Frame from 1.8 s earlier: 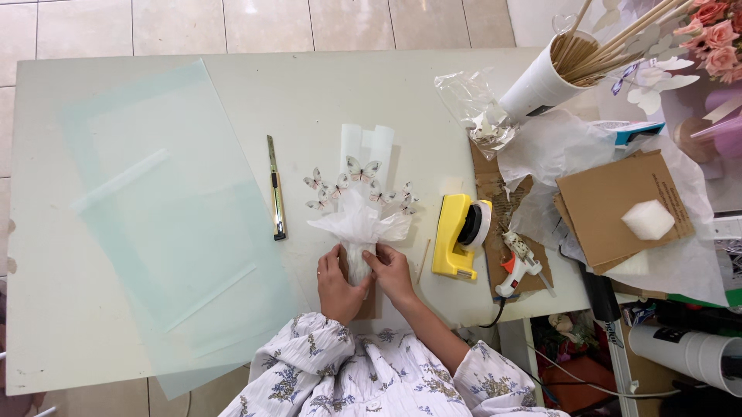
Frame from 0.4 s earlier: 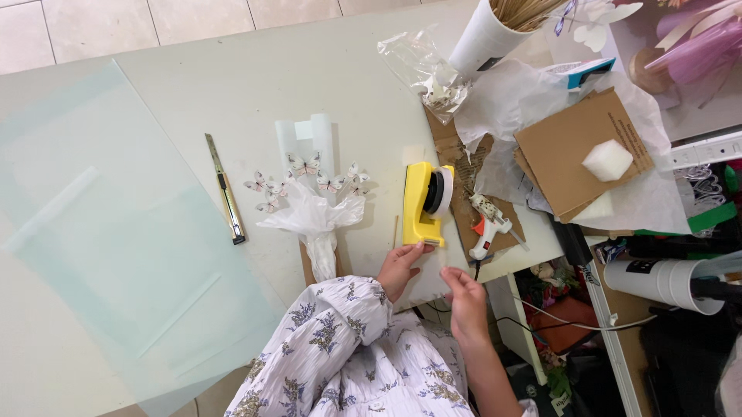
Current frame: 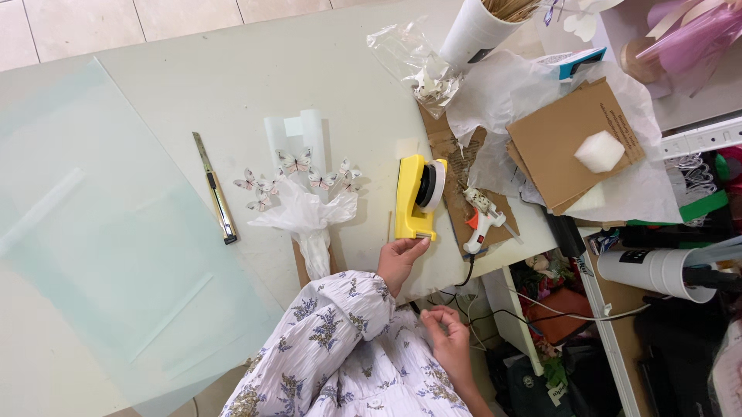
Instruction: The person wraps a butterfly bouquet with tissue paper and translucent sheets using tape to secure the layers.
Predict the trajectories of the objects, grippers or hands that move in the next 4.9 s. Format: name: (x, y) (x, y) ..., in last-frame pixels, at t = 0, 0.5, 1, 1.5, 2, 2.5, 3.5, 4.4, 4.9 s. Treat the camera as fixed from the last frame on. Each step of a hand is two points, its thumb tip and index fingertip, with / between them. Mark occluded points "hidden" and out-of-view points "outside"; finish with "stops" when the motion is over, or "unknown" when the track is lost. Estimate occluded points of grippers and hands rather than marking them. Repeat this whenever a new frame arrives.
butterfly bouquet with white tissue: (304, 210) (304, 210) (304, 210) (304, 210) (304, 210) (300, 214) (327, 209) (334, 220) (316, 232)
strip of clear tape: (427, 278) (421, 287) (426, 292) (326, 244) (313, 234) (308, 236) (314, 239) (323, 254) hidden
left hand: (429, 242)/(428, 241) (425, 244)/(425, 242) (406, 245)/(403, 232) (280, 253)/(265, 253) (278, 244)/(261, 248) (291, 243)/(275, 245) (279, 237)/(281, 238) (315, 242)/(312, 237) (322, 266)/(310, 250)
right hand: (425, 315)/(423, 320) (420, 334)/(417, 337) (441, 317)/(444, 322) (354, 245)/(352, 240) (338, 232)/(341, 231) (327, 229)/(337, 223) (335, 247)/(334, 228) (333, 263)/(335, 234) (320, 273)/(323, 243)

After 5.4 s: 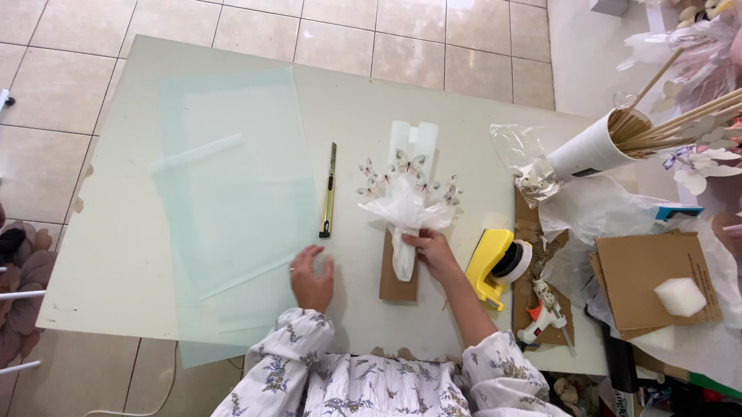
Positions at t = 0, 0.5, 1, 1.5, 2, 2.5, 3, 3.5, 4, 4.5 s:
butterfly bouquet with white tissue: (407, 207) (399, 199) (399, 199) (399, 199) (399, 199) (399, 199) (399, 199) (399, 199) (400, 197) (356, 199)
small folded translucent sheet: (220, 214) (217, 202) (233, 198) (319, 287) (331, 281) (333, 284) (322, 269) (334, 275) (473, 279) (404, 259)
large pale blue translucent sheet: (240, 191) (240, 191) (243, 174) (239, 164) stops
left hand: (330, 259)/(323, 249) (267, 243)/(248, 227) (267, 244)/(260, 219) (311, 300)/(309, 216) (309, 264)/(304, 255) (324, 302)/(329, 277) (337, 270)/(323, 249) (300, 242)/(291, 234) (422, 252)/(380, 215) (377, 266)/(338, 222)
right hand: (395, 235)/(405, 229) (409, 230)/(433, 228) (299, 279)/(315, 257) (320, 284)/(316, 279) (334, 315)/(350, 302) (361, 313)/(378, 296) (318, 325)/(324, 297) (349, 292)/(354, 289) (472, 305)/(491, 293) (418, 271)/(442, 239)

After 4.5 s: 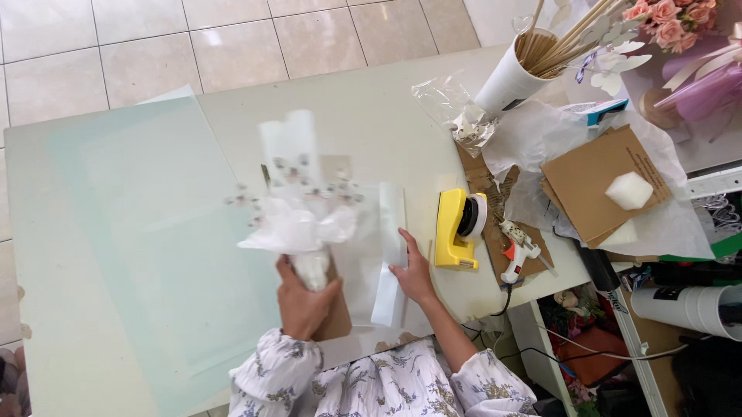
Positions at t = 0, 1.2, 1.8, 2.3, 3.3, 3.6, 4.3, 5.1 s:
butterfly bouquet with white tissue: (300, 224) (355, 258) (358, 260) (359, 260) (357, 260) (333, 253) (306, 246) (306, 246)
small folded translucent sheet: (373, 255) (387, 236) (387, 238) (388, 240) (385, 241) (380, 252) stops
left hand: (344, 282)/(291, 253) (379, 292)/(346, 284) (382, 292)/(348, 287) (383, 292)/(349, 286) (381, 293)/(346, 288) (359, 288)/(324, 282) (382, 305)/(384, 278) (381, 309)/(388, 273)
right hand: (389, 264)/(401, 226) (389, 264)/(402, 230) (389, 268)/(406, 234) (389, 286)/(404, 257) (387, 287)/(404, 257) (389, 283)/(409, 254) (388, 274)/(401, 229) (384, 233)/(388, 209)

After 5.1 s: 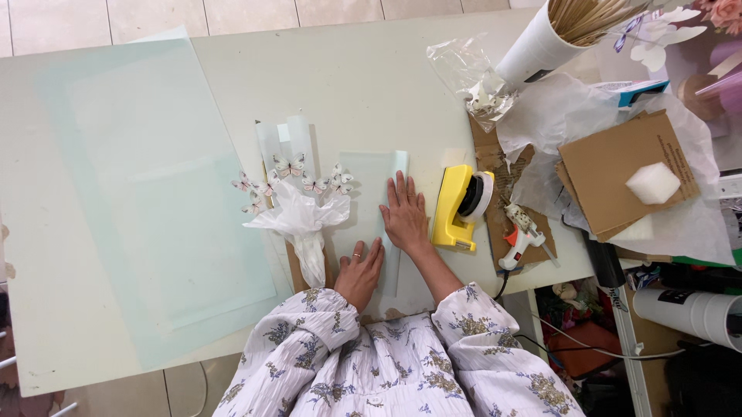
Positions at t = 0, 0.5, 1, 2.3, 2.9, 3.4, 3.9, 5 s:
strip of clear tape: hidden hidden (467, 240) (377, 224) (376, 224) (372, 232) (368, 232) (377, 236)
right hand: (381, 205)/(388, 181) (379, 208)/(388, 181) (465, 235)/(466, 236) (379, 239)/(373, 214) (373, 233)/(377, 220) (372, 244)/(373, 230) (370, 241)/(374, 228) (372, 252)/(381, 230)

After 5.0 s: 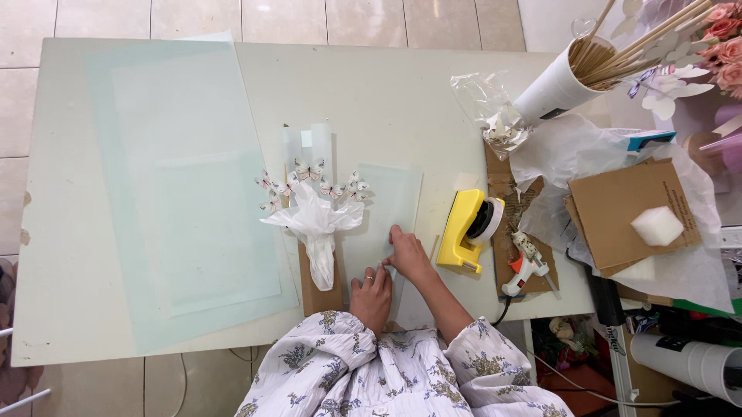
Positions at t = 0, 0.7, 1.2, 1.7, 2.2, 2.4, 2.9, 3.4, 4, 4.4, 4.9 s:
butterfly bouquet with white tissue: (313, 215) (313, 215) (317, 218) (361, 219) (366, 227) (367, 225) (358, 231) (363, 233) (360, 235) (362, 235) (367, 235)
small folded translucent sheet: (384, 234) (387, 233) (391, 237) (399, 227) (400, 221) (397, 222) (395, 225) (396, 224) (399, 222) stops
left hand: (383, 286)/(386, 271) (392, 301)/(394, 278) (347, 269)/(296, 249) (386, 282)/(347, 250) (393, 285)/(353, 257) (395, 282)/(351, 254) (368, 268)/(353, 264) (376, 268)/(351, 268) stops
right hand: (382, 262)/(393, 243) (392, 265)/(403, 233) (381, 268)/(412, 220) (385, 264)/(397, 233) (391, 247)/(418, 215) (393, 257)/(406, 240) stops

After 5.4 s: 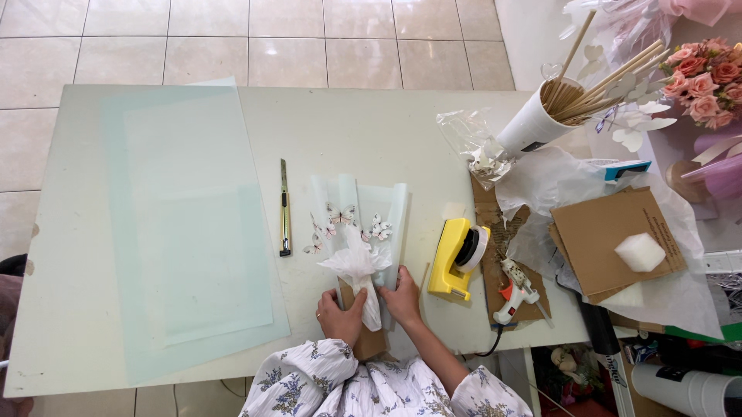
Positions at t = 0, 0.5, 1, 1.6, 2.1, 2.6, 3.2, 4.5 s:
butterfly bouquet with white tissue: (356, 258) (351, 258) (349, 259) (346, 259) (342, 261) (341, 259) (345, 255) (340, 251)
left hand: (363, 291)/(339, 293) (363, 291)/(339, 293) (361, 292)/(337, 294) (359, 293)/(337, 292) (362, 292)/(334, 290) (356, 294)/(330, 286) (346, 292)/(326, 278) (347, 291)/(322, 272)
right hand: (377, 286)/(387, 276) (386, 289)/(391, 290) (381, 290)/(385, 286) (375, 285)/(381, 285) (369, 282)/(371, 282) (365, 283)/(365, 283) (357, 286)/(360, 287) (353, 281)/(352, 283)

